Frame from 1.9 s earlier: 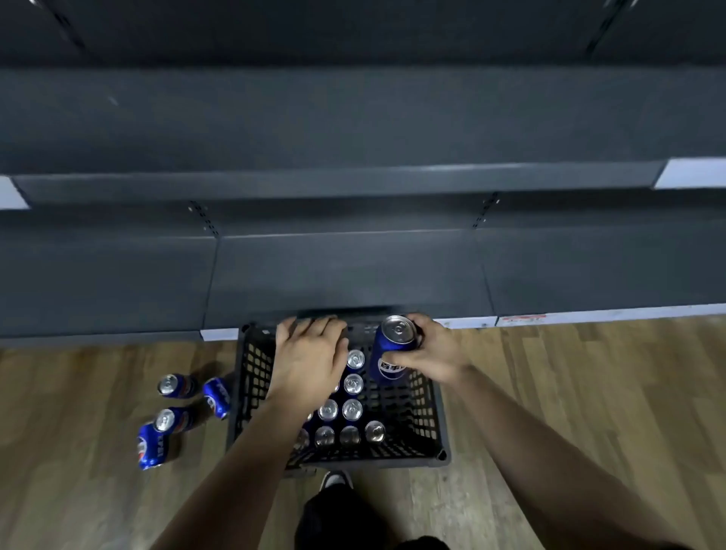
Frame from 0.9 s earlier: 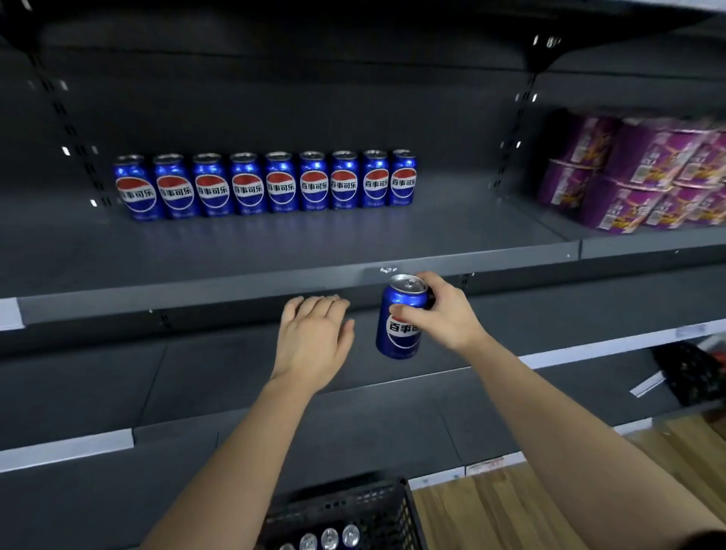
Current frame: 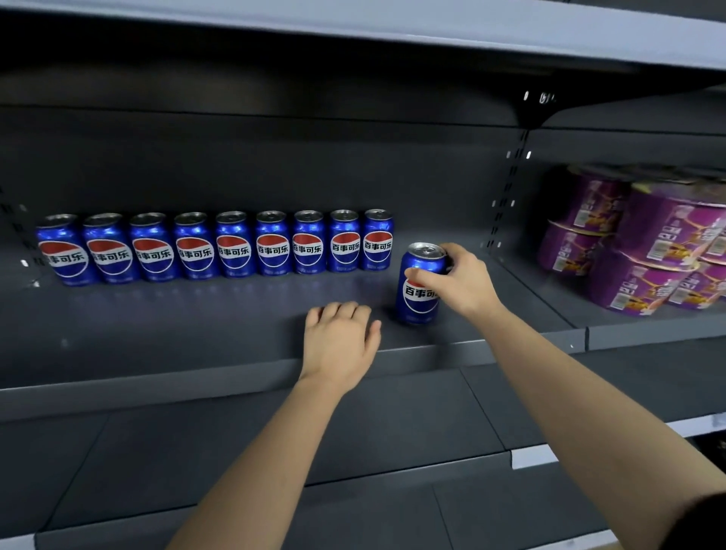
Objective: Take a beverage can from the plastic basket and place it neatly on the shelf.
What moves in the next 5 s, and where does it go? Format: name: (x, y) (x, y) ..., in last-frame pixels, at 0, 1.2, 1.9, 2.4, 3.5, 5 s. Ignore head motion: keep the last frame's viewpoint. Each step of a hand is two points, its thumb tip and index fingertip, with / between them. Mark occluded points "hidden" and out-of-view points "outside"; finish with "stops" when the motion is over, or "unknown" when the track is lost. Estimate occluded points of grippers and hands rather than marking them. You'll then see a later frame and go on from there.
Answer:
blue Pepsi can: (421, 284) (416, 249) (405, 238) stops
left hand: (372, 322)/(363, 321) (389, 316)/(377, 321) (388, 314)/(377, 331) (385, 315)/(375, 331) outside/(252, 527) outside
right hand: (410, 271)/(426, 257) (414, 258)/(433, 235) (406, 256)/(424, 255) (407, 264)/(421, 258) (348, 522)/(348, 498) outside

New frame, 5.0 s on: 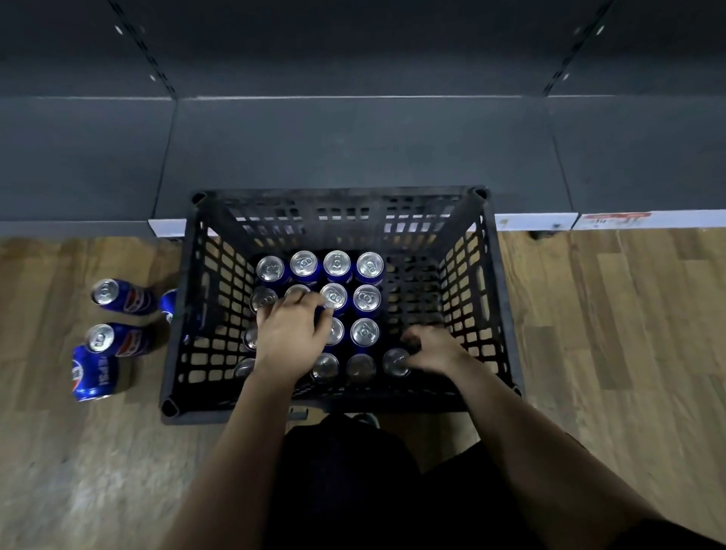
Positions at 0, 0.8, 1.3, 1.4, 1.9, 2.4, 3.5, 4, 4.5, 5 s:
blue Pepsi can: (396, 362) (392, 360) (393, 347) (391, 344) (402, 330) hidden hidden hidden hidden hidden
left hand: (327, 309)/(322, 306) (327, 295)/(324, 289) (324, 293)/(319, 286) (323, 293)/(319, 287) (324, 279)/(322, 274) unknown
right hand: (398, 364)/(402, 340) (394, 384)/(382, 348) (396, 367)/(385, 335) (393, 364)/(386, 329) (395, 351)/(401, 306) unknown

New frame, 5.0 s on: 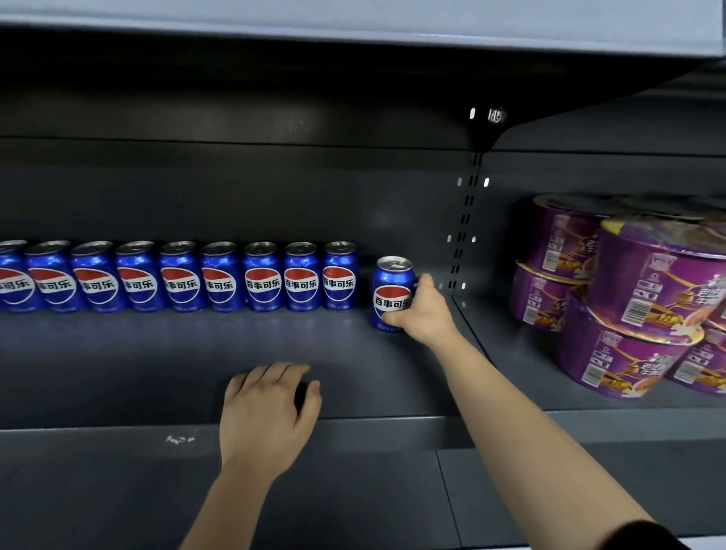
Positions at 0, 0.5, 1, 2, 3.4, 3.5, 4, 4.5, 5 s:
blue Pepsi can: (392, 294) (381, 280) (380, 274) (374, 276) stops
left hand: (311, 384)/(304, 382) (309, 383)/(302, 379) (311, 386)/(307, 380) outside outside outside outside outside outside
right hand: (384, 319)/(407, 291) (375, 306)/(397, 279) (373, 301)/(399, 275) (122, 497)/(106, 503) outside outside outside outside outside

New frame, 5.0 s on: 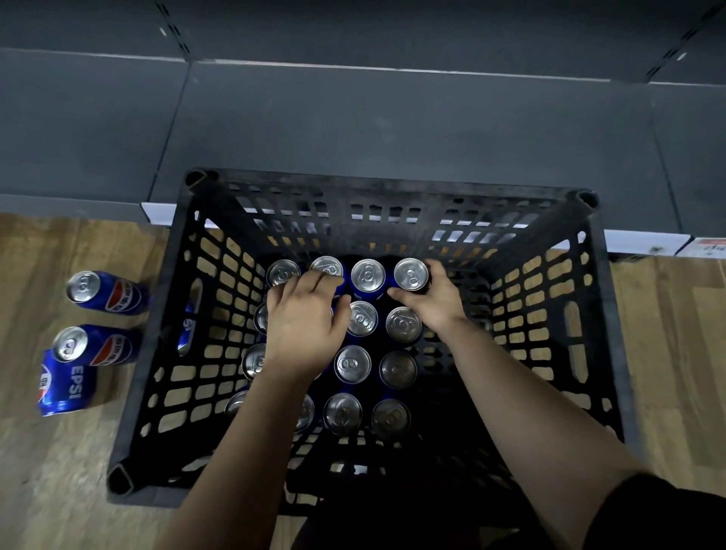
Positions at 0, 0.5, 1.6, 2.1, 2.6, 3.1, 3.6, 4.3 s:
blue Pepsi can: (408, 279) (440, 258) hidden hidden hidden hidden hidden hidden
right hand: (389, 291)/(416, 265) (418, 258)/(445, 245) unknown

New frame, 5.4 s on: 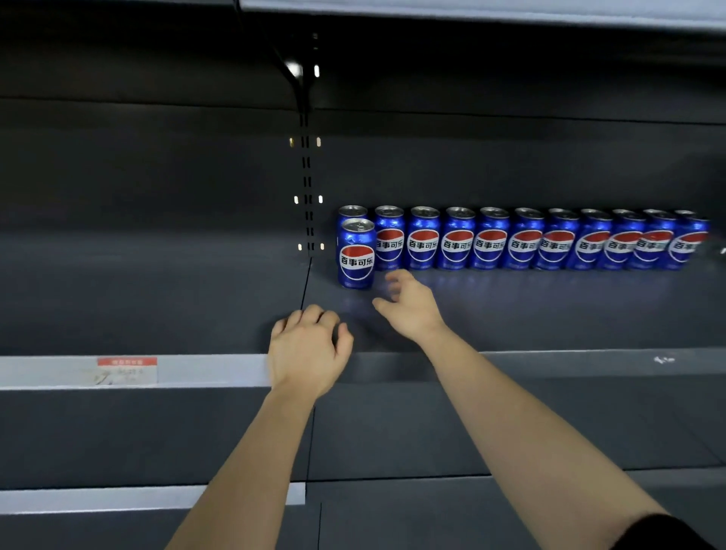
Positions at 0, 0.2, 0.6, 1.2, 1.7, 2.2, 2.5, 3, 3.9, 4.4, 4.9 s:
left hand: (341, 326)/(333, 334) (352, 333)/(341, 325) (490, 408)/(471, 386) outside outside outside outside outside outside outside (617, 518)/(588, 488)
right hand: (376, 302)/(388, 278) (407, 314)/(405, 303) (552, 381)/(540, 365) outside outside outside outside outside outside outside (719, 537)/(678, 473)

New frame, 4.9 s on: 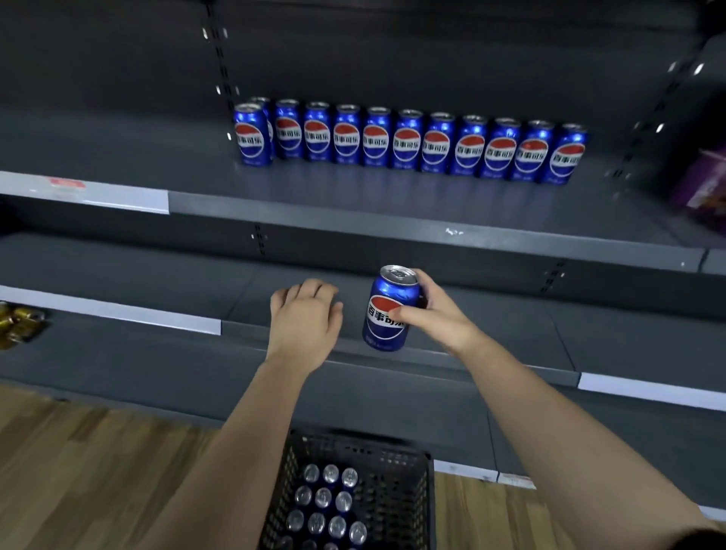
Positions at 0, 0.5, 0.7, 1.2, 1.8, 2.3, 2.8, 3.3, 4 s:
blue Pepsi can: (390, 307) (287, 164) (266, 148) (276, 159) (273, 149) (279, 139) stops
left hand: (332, 302)/(332, 291) (243, 197)/(248, 184) (227, 185)/(235, 173) (241, 182)/(246, 178) (235, 184)/(239, 191) (237, 185)/(242, 189) (236, 185)/(242, 190) (222, 177)/(238, 179) (273, 380)/(275, 365)
right hand: (390, 319)/(389, 284) (288, 173)/(310, 144) (264, 153)/(291, 126) (280, 170)/(299, 140) (265, 171)/(297, 144) (271, 161)/(298, 130) (271, 159)/(300, 129) (292, 174)/(308, 159) (378, 374)/(387, 353)

